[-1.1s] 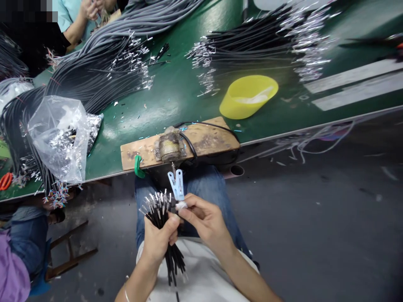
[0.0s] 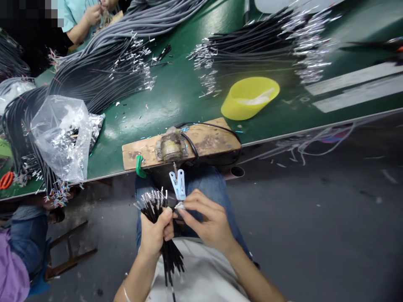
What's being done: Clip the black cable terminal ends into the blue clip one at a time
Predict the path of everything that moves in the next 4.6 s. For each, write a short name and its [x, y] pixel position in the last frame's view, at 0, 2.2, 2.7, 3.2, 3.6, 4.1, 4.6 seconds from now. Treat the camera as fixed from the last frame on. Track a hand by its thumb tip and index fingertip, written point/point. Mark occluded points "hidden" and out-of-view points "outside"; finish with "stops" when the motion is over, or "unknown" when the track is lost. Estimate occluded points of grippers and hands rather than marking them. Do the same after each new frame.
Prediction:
bundle of black cables with metal terminals: [161, 226] hidden hidden [153, 208] [161, 222] [160, 219] [156, 214]
right hand: [181, 207]/[182, 213] [165, 202]/[159, 193] [165, 207]/[164, 202] [177, 206]/[171, 213] [177, 204]/[179, 213] [182, 208]/[182, 211] [183, 169]/[165, 178]

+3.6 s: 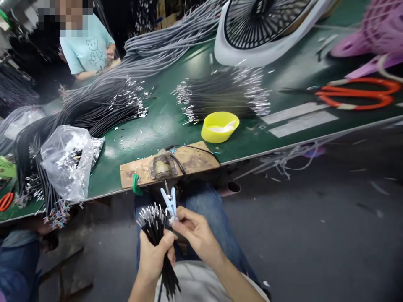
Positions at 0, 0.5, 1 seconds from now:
bundle of black cables with metal terminals: [157, 239] [156, 236] [152, 230]
left hand: [172, 230]/[171, 241] [178, 231]/[175, 235] [172, 225]/[167, 224]
right hand: [170, 220]/[173, 229] [174, 222]/[176, 227] [172, 187]/[159, 195]

